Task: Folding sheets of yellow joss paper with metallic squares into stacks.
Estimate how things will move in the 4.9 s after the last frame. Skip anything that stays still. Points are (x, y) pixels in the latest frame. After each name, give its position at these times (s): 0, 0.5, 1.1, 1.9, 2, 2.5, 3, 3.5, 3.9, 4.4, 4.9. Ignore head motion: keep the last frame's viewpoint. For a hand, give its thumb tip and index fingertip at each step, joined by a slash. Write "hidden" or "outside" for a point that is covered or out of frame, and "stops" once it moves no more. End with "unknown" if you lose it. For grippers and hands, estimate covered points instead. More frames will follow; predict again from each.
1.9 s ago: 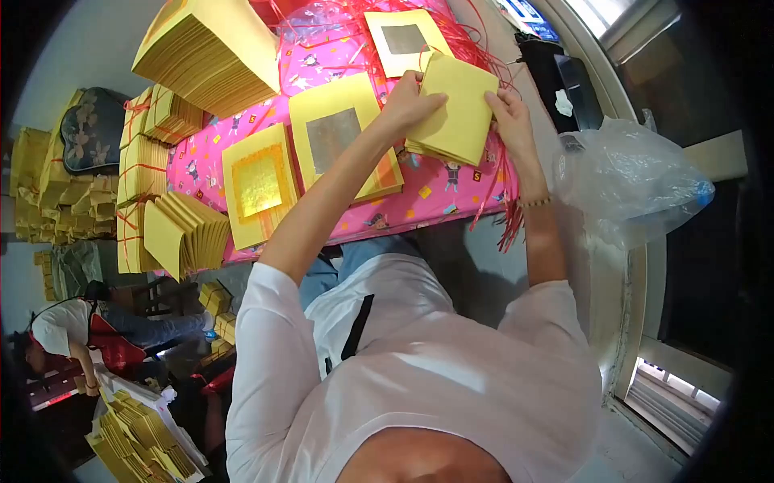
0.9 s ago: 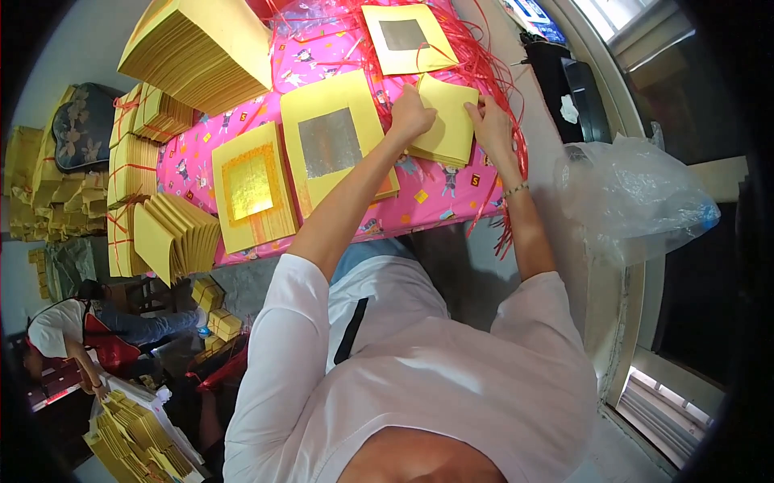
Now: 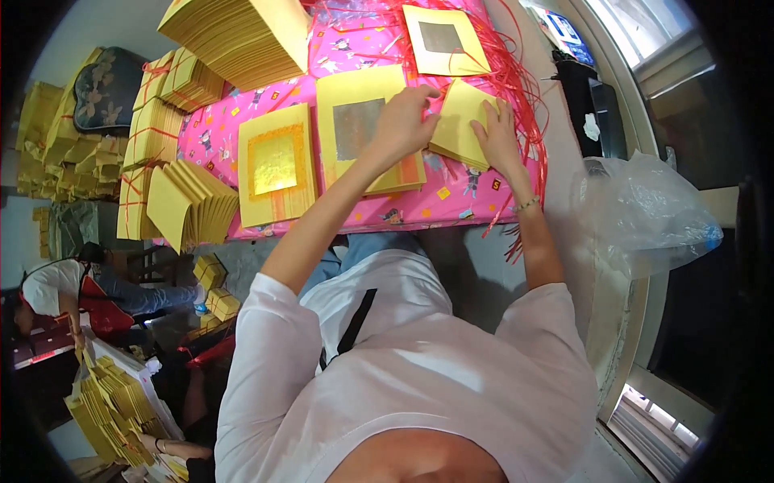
yellow joss paper bunch: (362, 127) (362, 127) (363, 127) (364, 127) (364, 127) (357, 122) (351, 115) (347, 117) (349, 121) (366, 146) (393, 144)
left hand: (437, 118)/(435, 95) (381, 194)/(376, 160) (375, 183)/(372, 175) (375, 181)/(373, 176) (375, 182)/(373, 176) (359, 162)/(362, 146) (287, 144)/(280, 131) (294, 147)/(281, 139) (296, 148)/(283, 137) (312, 155)/(303, 127) (357, 153)/(346, 118)
right hand: (474, 123)/(488, 102) (429, 183)/(423, 150) (420, 171)/(417, 160) (418, 165)/(419, 161) (417, 164)/(418, 160) (394, 154)/(392, 134) (412, 86)/(422, 57) (407, 100)/(407, 86) (403, 108)/(406, 89) (425, 88)/(403, 83) (375, 142)/(366, 118)

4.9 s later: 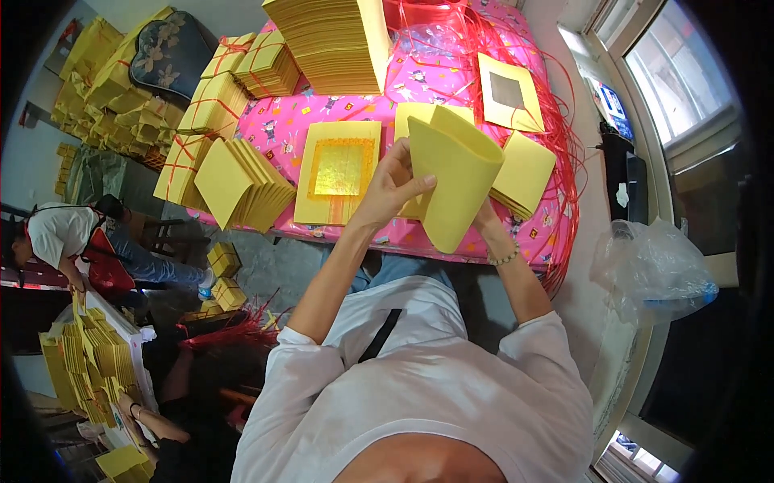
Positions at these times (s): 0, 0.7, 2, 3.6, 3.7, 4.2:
yellow joss paper bunch: (460, 179) (448, 166) (448, 159) (451, 171) (450, 171) (449, 187)
left hand: (438, 179)/(432, 146) (434, 169)/(430, 144) (443, 146)/(446, 146) (440, 166)/(431, 136) (440, 167)/(431, 138) (440, 178)/(436, 156)
right hand: (447, 174)/(440, 150) (446, 184)/(454, 154) (458, 154)/(449, 153) (470, 158)/(465, 146) (470, 155)/(465, 143) (483, 145)/(476, 148)

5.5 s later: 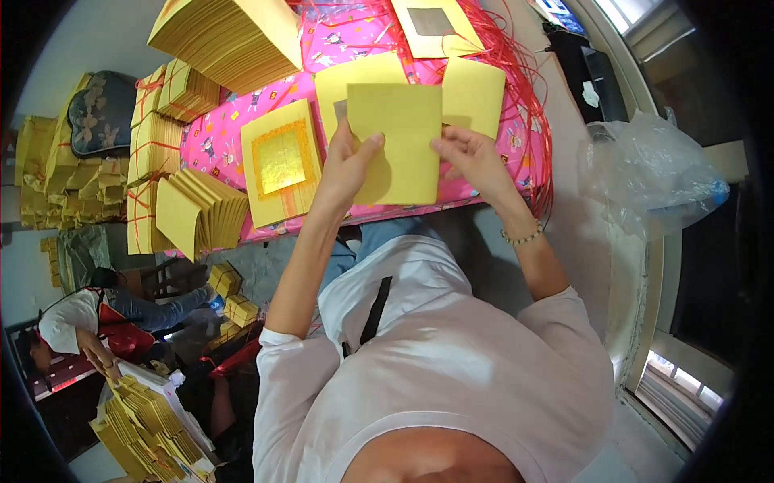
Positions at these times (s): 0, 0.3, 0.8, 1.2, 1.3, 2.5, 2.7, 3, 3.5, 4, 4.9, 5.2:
yellow joss paper bunch: (395, 144) (428, 148) (470, 97) (477, 92) (475, 97) (479, 97) (466, 91) stops
yellow joss paper bunch: (337, 111) (337, 111) (337, 111) (337, 111) (337, 111) (337, 111) (337, 111) (337, 111) (337, 111) (367, 117) stops
left hand: (382, 133)/(376, 111) (411, 135)/(407, 113) (452, 87)/(453, 88) (463, 86)/(454, 83) (463, 93)/(452, 87) (454, 95)/(444, 74) (415, 124)/(408, 107) (393, 179)/(386, 150) (376, 177)/(375, 155) (379, 174)/(373, 160) stops
right hand: (434, 145)/(428, 148) (464, 123)/(457, 127) (497, 86)/(492, 90) (498, 88)/(496, 89) (495, 91)/(495, 93) (497, 90)/(511, 83) (486, 89)/(495, 78) (436, 168)/(427, 142) (430, 165)/(423, 144) (427, 157)/(432, 146) (422, 147)/(430, 142) (421, 142)/(428, 136)

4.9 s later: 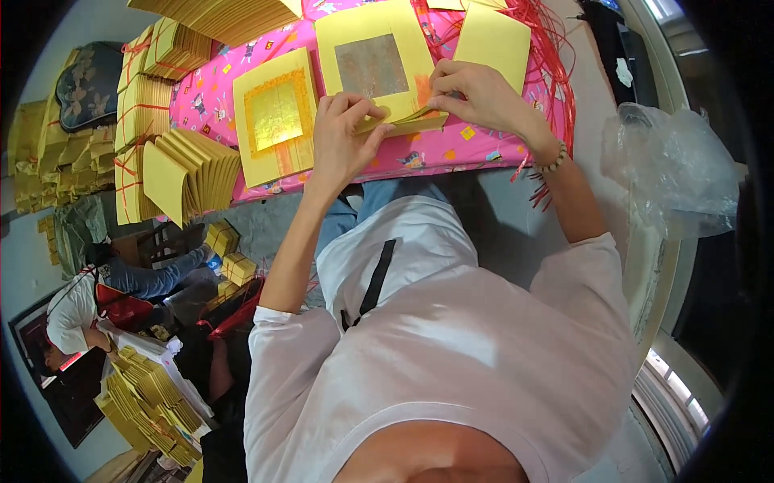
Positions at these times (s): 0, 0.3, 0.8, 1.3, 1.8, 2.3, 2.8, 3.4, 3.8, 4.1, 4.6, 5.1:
yellow joss paper bunch: (374, 66) (373, 65) (365, 35) (354, 55) (363, 64) (369, 58) (427, 105) (403, 72) (403, 68) (404, 53) (413, 57) (412, 65)
left hand: (385, 128)/(377, 116) (389, 126)/(377, 112) (346, 88)/(351, 69) (289, 95)/(284, 89) (289, 103)/(282, 87) (292, 99)/(285, 77) (384, 88)/(390, 59) (372, 72)/(369, 58) (373, 68)/(372, 56) (378, 46)/(379, 37) (387, 40)/(387, 43) (381, 74)/(374, 59)
right hand: (435, 101)/(443, 97) (434, 96)/(442, 91) (431, 50)/(432, 27) (433, 30)/(429, 19) (454, 33)/(442, 30) (466, 31)/(453, 28) (412, 95)/(401, 76) (409, 90)/(412, 49) (409, 81)/(408, 54) (412, 51)/(412, 32) (418, 39)/(414, 29) (422, 76)/(421, 50)

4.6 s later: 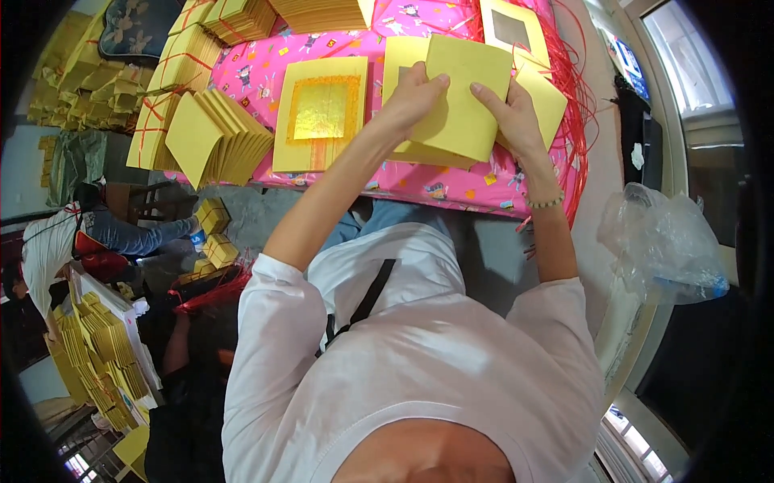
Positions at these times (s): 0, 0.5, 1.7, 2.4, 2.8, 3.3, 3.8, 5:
yellow joss paper bunch: (462, 99) (463, 107) (465, 112) (461, 152) (456, 161) (460, 154) (467, 148) (522, 119)
left hand: (446, 78)/(443, 79) (435, 107)/(431, 91) (449, 93)/(444, 85) (445, 134)/(442, 114) (443, 146)/(444, 129) (448, 140)/(448, 118) (458, 130)/(457, 115) (510, 117)/(494, 99)
right hand: (474, 86)/(472, 75) (469, 119)/(473, 95) (487, 99)/(474, 94) (512, 117)/(500, 119) (489, 163)/(478, 155) (485, 183)/(476, 179) (493, 191)/(486, 188) (539, 137)/(548, 134)

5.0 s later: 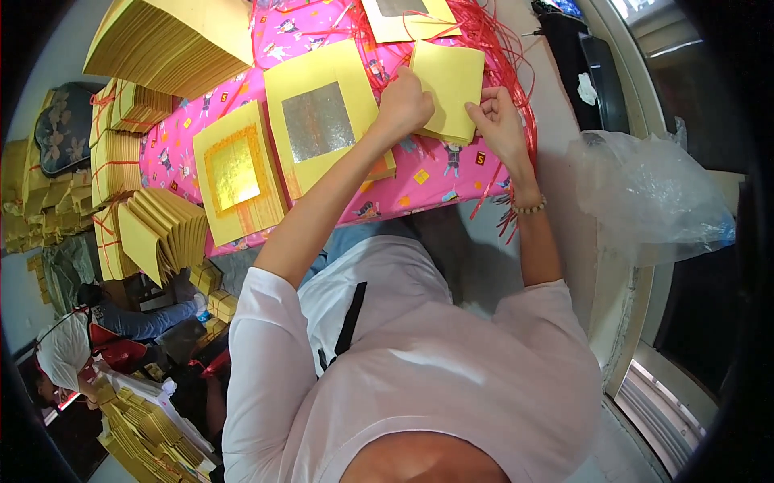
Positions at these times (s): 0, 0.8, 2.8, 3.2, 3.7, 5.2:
yellow joss paper bunch: (321, 120) (321, 120) (323, 123) (320, 117) (315, 109) (348, 149)
left hand: (426, 96)/(403, 81) (408, 108)/(399, 77) (348, 175)/(344, 171) (349, 174)/(341, 166) (313, 158)/(319, 138) (319, 162)/(320, 117)
right hand: (466, 104)/(477, 96) (469, 99)/(482, 70) (394, 153)/(398, 148) (391, 148)/(397, 144) (380, 121)/(378, 111) (331, 137)/(318, 119)

